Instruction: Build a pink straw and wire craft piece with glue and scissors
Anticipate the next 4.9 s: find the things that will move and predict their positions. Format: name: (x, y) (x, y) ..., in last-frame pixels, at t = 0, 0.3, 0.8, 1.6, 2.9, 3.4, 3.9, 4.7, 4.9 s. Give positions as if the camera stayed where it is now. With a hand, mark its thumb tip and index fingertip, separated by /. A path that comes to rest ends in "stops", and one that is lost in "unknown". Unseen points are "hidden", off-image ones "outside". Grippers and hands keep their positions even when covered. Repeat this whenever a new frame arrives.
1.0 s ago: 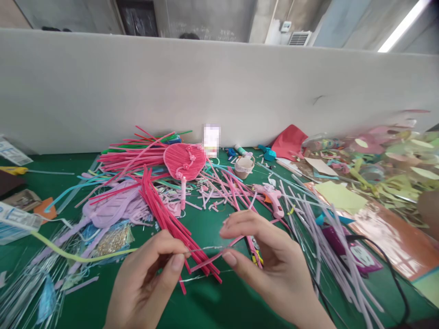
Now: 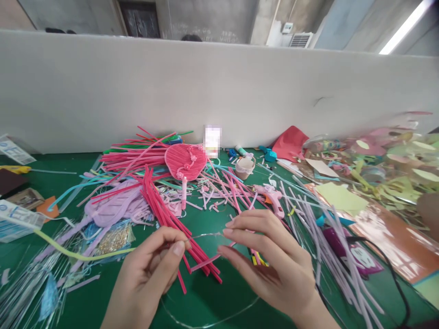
thin silver wire loop: (209, 279) (206, 277) (209, 282) (213, 284) (208, 273) (208, 273) (208, 271) stops
left hand: (180, 239)/(183, 252) (184, 242)/(184, 254) (183, 246)/(184, 257) (181, 244)/(185, 254) (184, 238)/(187, 248) (184, 236)/(187, 246) (182, 235)/(184, 246) (176, 233)/(180, 241) (179, 232)/(182, 240)
right hand: (226, 244)/(225, 238) (224, 242)/(219, 243) (229, 244)/(224, 248) (228, 242)/(227, 253) (223, 236)/(221, 244) (224, 236)/(220, 241) (223, 230)/(224, 244) (223, 228)/(214, 226) (222, 227)/(212, 228)

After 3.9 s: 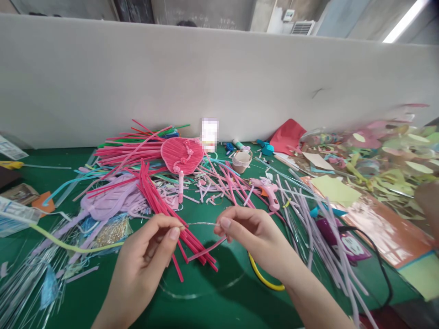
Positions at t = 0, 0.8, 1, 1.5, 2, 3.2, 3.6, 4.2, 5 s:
thin silver wire loop: (202, 260) (200, 260) (199, 259) (201, 258) (200, 256) (200, 261) (202, 260) (211, 283) (194, 254)
left hand: (176, 226)/(179, 236) (171, 224)/(175, 232) (174, 223)/(177, 231) (180, 225)/(184, 235) (183, 227)/(184, 237) (179, 224)/(182, 233) (188, 232)/(190, 233) (193, 235)/(201, 237) (184, 223)/(186, 230)
right hand: (217, 221)/(218, 234) (217, 219)/(208, 216) (217, 218)/(206, 219) (212, 223)/(208, 218) (217, 209)/(207, 222) (210, 210)/(210, 247) (204, 221)/(213, 247) (202, 222)/(210, 252) (212, 212)/(209, 224)

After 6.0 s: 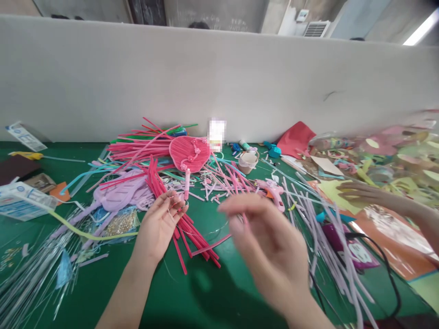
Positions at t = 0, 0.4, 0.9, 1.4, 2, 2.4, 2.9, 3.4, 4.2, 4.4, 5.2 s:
thin silver wire loop: (195, 218) (195, 206) (196, 205) (198, 228) (204, 233) (208, 233) (209, 227) (215, 238) (209, 233) (209, 234) (218, 236)
left hand: (171, 198)/(173, 194) (167, 196)/(168, 193) (169, 197)/(168, 193) (208, 216)/(212, 209) (211, 220)/(213, 219) (210, 217)/(214, 219) (203, 215)/(210, 211) (212, 223)/(220, 235) (204, 192)/(213, 192) (206, 191)/(213, 194) (207, 189)/(208, 197)

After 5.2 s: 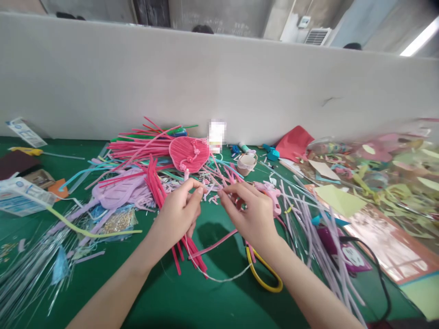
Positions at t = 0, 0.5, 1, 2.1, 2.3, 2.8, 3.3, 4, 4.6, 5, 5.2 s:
thin silver wire loop: (214, 236) (216, 234) (218, 245) (183, 220) (182, 218) (176, 218) (182, 219) (182, 216) stops
pink hot glue gun: (270, 193) (270, 193) (270, 193) (270, 189) (290, 182) (244, 180) (240, 183) (239, 184) (243, 185) stops
left hand: (205, 189)/(206, 197) (204, 200)/(205, 203) (204, 205)/(206, 208) (174, 188)/(177, 198) (174, 186)/(179, 192) (181, 193)/(183, 199) (188, 201)/(192, 207) (190, 203)/(194, 209) (192, 204)/(195, 211) stops
right hand: (221, 191)/(219, 193) (211, 195)/(211, 195) (218, 196)/(220, 204) (263, 193)/(276, 196) (279, 189)/(297, 189) (235, 191)/(246, 206) (232, 195)/(245, 212) (234, 197)/(245, 214) (238, 197)/(249, 214) stops

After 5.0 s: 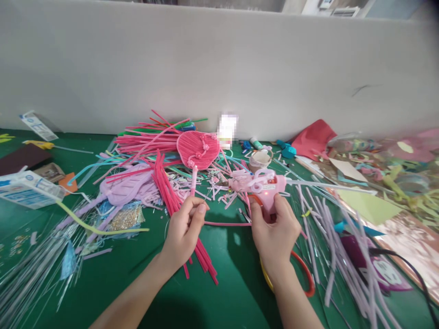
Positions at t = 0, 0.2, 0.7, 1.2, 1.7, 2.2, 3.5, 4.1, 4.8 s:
thin silver wire loop: (192, 218) (192, 217) (195, 214) (195, 226) (188, 227) (186, 228) (185, 229) (185, 229) (190, 227)
pink hot glue gun: (261, 186) (261, 185) (277, 181) (265, 182) (256, 198) (253, 202) (251, 207) (251, 201) (262, 198)
left hand: (203, 207)/(206, 214) (203, 207)/(206, 214) (195, 192)/(200, 196) (212, 183)/(214, 199) (206, 186)/(202, 199) (209, 187)/(200, 197) (207, 187)/(198, 196) (209, 188)/(199, 197) (215, 185)/(203, 197)
right hand: (255, 200)/(269, 219) (255, 200)/(267, 218) (264, 194)/(280, 216) (259, 196)/(258, 199) (248, 213)/(263, 231) (245, 217)/(259, 235) (245, 221)/(259, 242) (244, 217)/(257, 235) (250, 213)/(256, 225)

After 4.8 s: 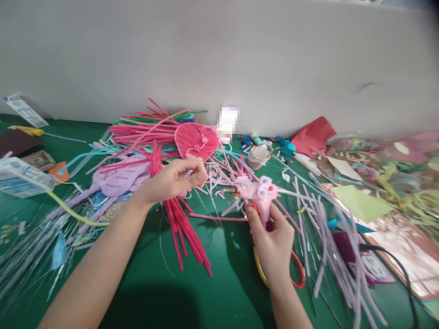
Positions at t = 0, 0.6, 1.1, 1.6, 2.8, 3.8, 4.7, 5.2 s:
thin silver wire loop: (185, 219) (189, 212) (200, 206) (201, 206) (200, 204) (202, 202) (198, 198) (198, 198)
pink hot glue gun: (259, 193) (275, 184) (272, 202) (278, 204) (274, 214) (276, 206) (280, 202) (283, 204)
left hand: (213, 177)/(200, 190) (208, 165)/(191, 180) (207, 189)/(212, 204) (207, 189)/(212, 205) (195, 194)/(204, 191) (196, 197)/(207, 191) (197, 196)/(204, 190) (195, 194)/(201, 189)
right hand: (247, 207)/(253, 219) (259, 201)/(268, 216) (253, 212)/(263, 210) (254, 214)/(272, 209) (263, 229)/(275, 226) (270, 226)/(282, 228) (272, 222)/(280, 220) (270, 219)/(281, 220)

